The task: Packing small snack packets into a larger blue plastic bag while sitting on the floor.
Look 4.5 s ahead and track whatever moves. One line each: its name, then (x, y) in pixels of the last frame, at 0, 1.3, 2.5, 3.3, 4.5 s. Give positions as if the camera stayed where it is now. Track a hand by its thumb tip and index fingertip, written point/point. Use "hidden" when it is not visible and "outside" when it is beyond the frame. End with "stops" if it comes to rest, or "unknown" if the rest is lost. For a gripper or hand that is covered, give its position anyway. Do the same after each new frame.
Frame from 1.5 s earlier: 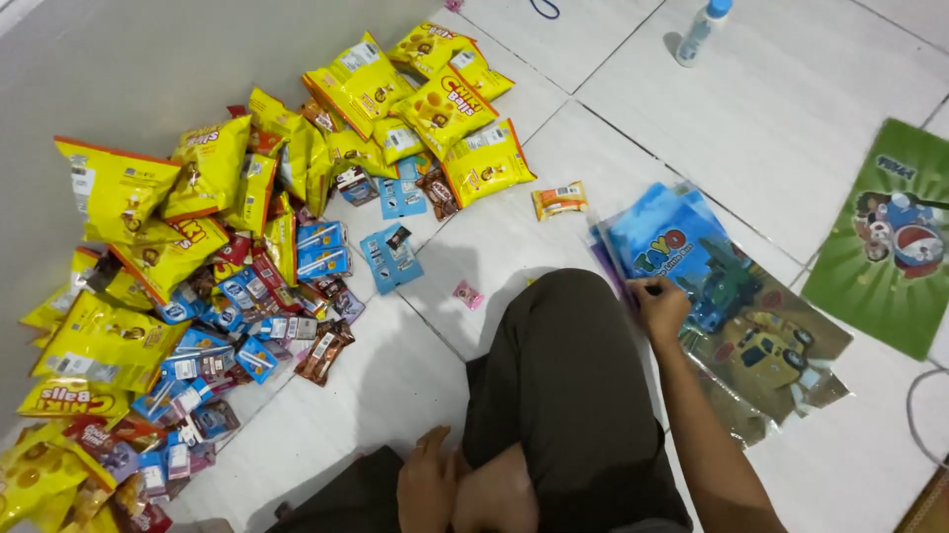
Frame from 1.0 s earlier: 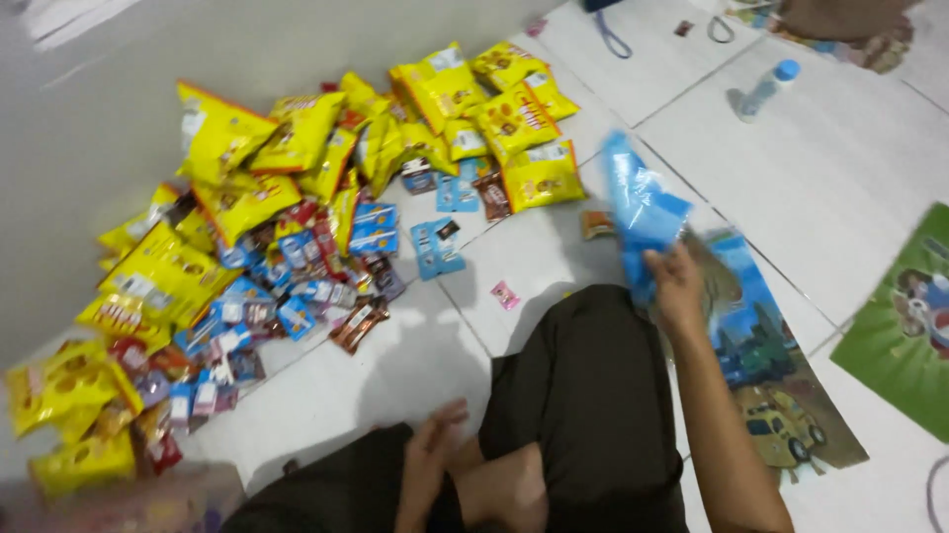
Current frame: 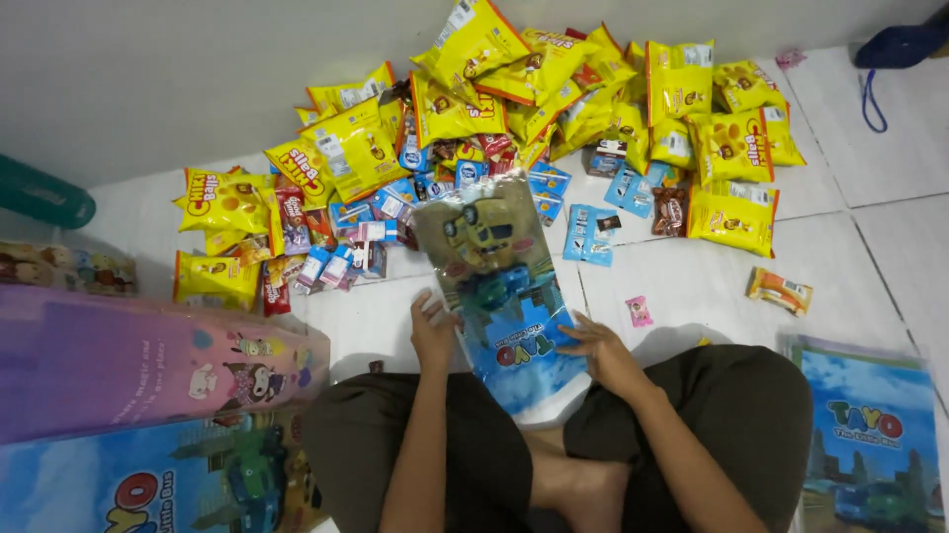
blue Tayo plastic bag: (497, 289) (532, 256) (528, 254) (529, 257) (534, 249)
left hand: (454, 315)/(425, 293) (477, 324)/(467, 294) (506, 326)/(506, 327) (502, 336)/(507, 330) (508, 341)/(510, 306)
right hand: (575, 361)/(553, 354) (607, 315)/(611, 305) (575, 354)/(586, 310) (574, 359)/(584, 312) (577, 337)/(564, 311)

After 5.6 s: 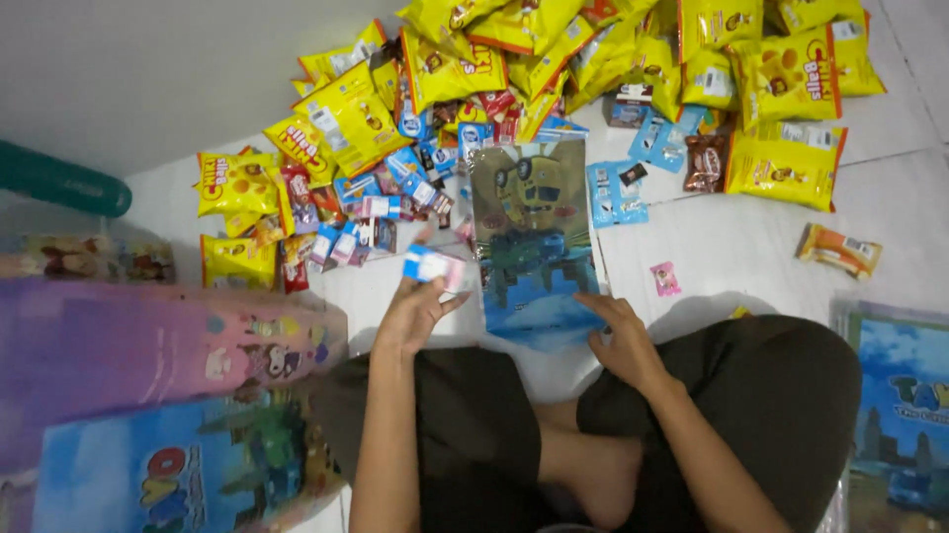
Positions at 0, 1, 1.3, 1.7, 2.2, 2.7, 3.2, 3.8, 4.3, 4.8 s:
small blue and pink milk carton: (434, 268) (511, 335) stops
small red snack packet: hidden hidden hidden (506, 130) (506, 130) (486, 138) (533, 333) (547, 304) stops
left hand: (445, 281)/(434, 259) (520, 307)/(509, 294) (459, 240)/(455, 217) (471, 245)/(458, 220) (505, 167)/(508, 130) (494, 129)/(486, 131) (542, 337)/(550, 332) (443, 182)/(457, 155) (429, 151)/(438, 146) (439, 149)/(437, 149)
right hand: (596, 332)/(573, 296) (571, 340)/(568, 325) (570, 330)/(560, 326) (572, 331)/(562, 326) (581, 320)/(568, 314) (581, 322)/(573, 316) (579, 325)/(565, 308) (573, 323)/(558, 315) (571, 317)/(560, 299) (569, 323)/(554, 303)

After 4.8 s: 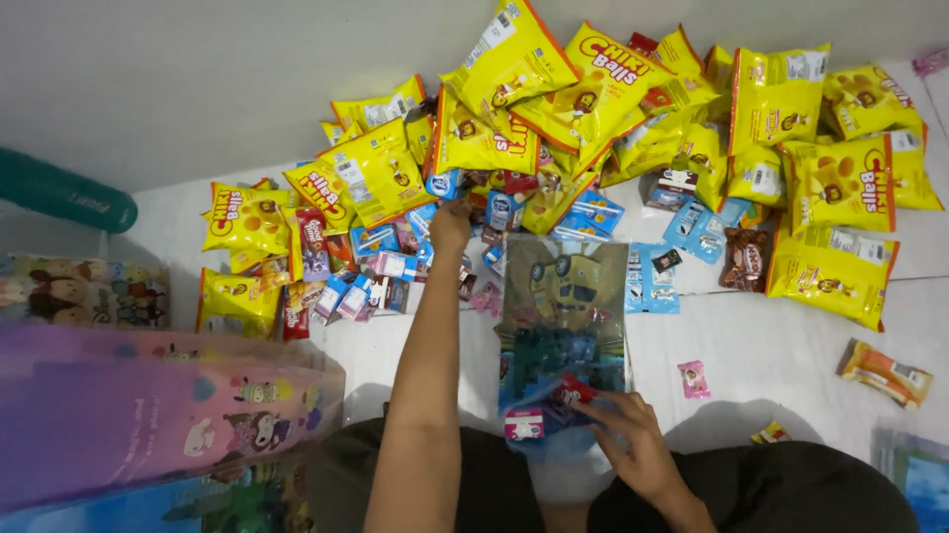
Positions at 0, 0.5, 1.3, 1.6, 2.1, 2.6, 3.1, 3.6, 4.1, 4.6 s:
thin gold snack packet: hidden (451, 225) (565, 430) (577, 409) (575, 382) (575, 382) hidden hidden hidden hidden
brown wafer packet: hidden hidden hidden hidden hidden (482, 199) (546, 384) (610, 415) (582, 414) (597, 411)
left hand: (464, 205)/(462, 203) (448, 218)/(453, 221) (547, 411)/(556, 408) (564, 382)/(572, 388) (476, 190)/(482, 193) (484, 204)/(486, 214) (512, 370)/(530, 372) (592, 395)/(604, 397) (567, 407)/(583, 396) (594, 420)/(594, 400)
right hand: (592, 425)/(576, 399) (600, 424)/(583, 408) (603, 427)/(585, 426) (600, 441)/(588, 411) (597, 434)/(599, 402) (597, 440)/(577, 410) (605, 431)/(594, 392) (596, 438)/(604, 405) (626, 438)/(604, 406) (631, 426)/(627, 402)

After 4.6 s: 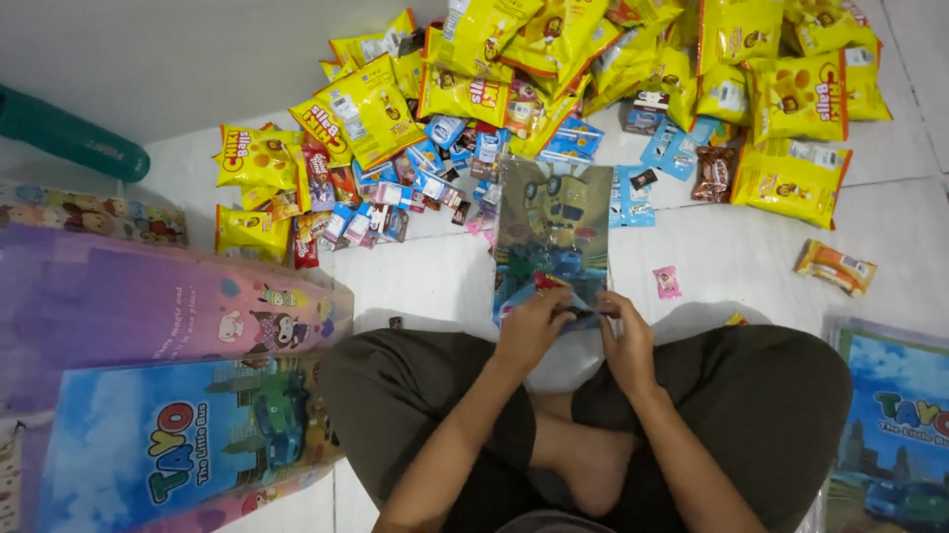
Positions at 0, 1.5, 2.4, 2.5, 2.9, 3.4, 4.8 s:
blue Tayo plastic bag: (552, 241) (556, 244) (561, 252) (561, 254) (554, 252) (554, 245) (541, 290)
small red snack packet: (547, 281) (547, 281) (547, 281) (547, 281) (555, 295) (550, 300) hidden
left hand: (571, 316)/(571, 297) (573, 304)/(572, 295) (503, 300)/(518, 283) (484, 319)/(493, 306) (496, 321)/(496, 317) (487, 316)/(486, 308) (436, 264)/(436, 264)
right hand: (603, 318)/(598, 294) (602, 315)/(599, 307) (601, 315)/(602, 309) (602, 315)/(601, 308) (598, 318)/(603, 311) (608, 307)/(613, 305) (655, 247)/(678, 230)

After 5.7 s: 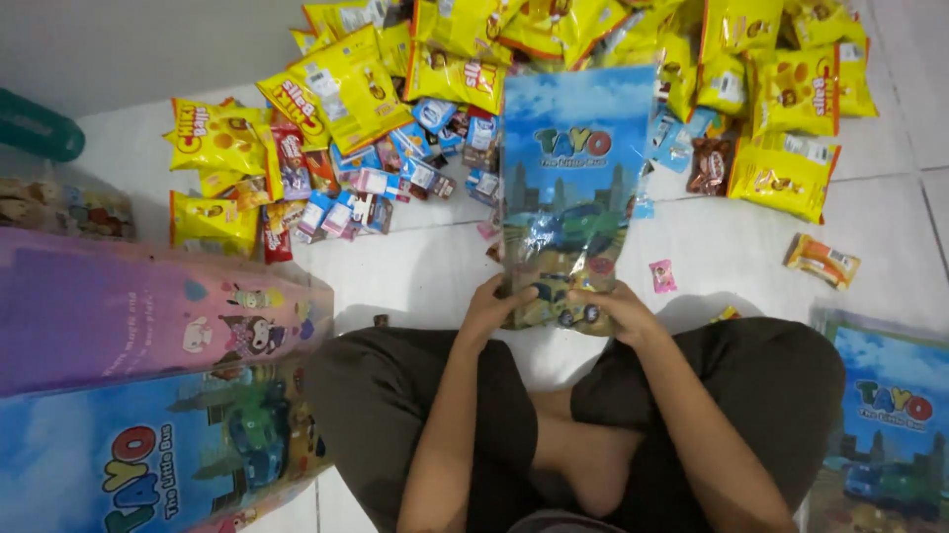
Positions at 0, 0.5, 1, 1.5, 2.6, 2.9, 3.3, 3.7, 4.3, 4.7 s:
blue Tayo plastic bag: (571, 200) (579, 200) (577, 201) (556, 203) (562, 243) (554, 259) (550, 257) (557, 266) (550, 265) (557, 224)
left hand: (546, 286)/(517, 272) (539, 295)/(524, 282) (511, 292)/(518, 298) (527, 323)/(535, 299) (547, 371)/(493, 302) (507, 335)/(483, 296) (490, 326)/(469, 308) (532, 356)/(515, 321) (510, 383)/(513, 321) (516, 338)/(494, 301)
right hand: (562, 289)/(574, 278) (571, 295)/(580, 287) (576, 323)/(597, 299) (594, 328)/(606, 289) (585, 335)/(550, 321) (572, 331)/(545, 328) (559, 338)/(567, 308) (577, 329)/(584, 312) (586, 321)/(577, 302) (558, 330)/(561, 305)

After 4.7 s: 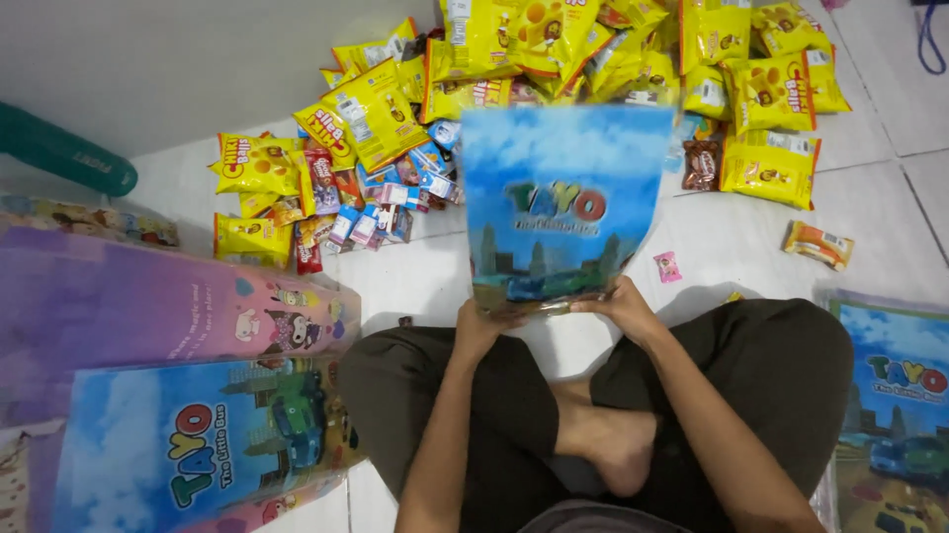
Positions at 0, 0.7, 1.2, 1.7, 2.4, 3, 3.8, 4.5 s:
blue Tayo plastic bag: (560, 215) (545, 276) (548, 292) (557, 287) (591, 261) (565, 241) (591, 250) (579, 289)
yellow Chiki Balls bag: (770, 169) (770, 169) (770, 169) (770, 169) (770, 169) (781, 166) (816, 125) (629, 173)
left hand: (529, 322)/(507, 292) (479, 249)/(456, 233) (466, 256)/(475, 263) (516, 283)/(512, 277) (561, 296)/(549, 297) (482, 283)/(500, 242) (506, 280)/(504, 267) (486, 281)/(490, 277)
right hand: (568, 309)/(569, 286) (610, 233)/(629, 215) (633, 249)/(607, 250) (592, 247)/(583, 239) (600, 245)/(587, 189) (732, 209)/(753, 178) (925, 151)/(942, 159) (770, 95)/(784, 98)

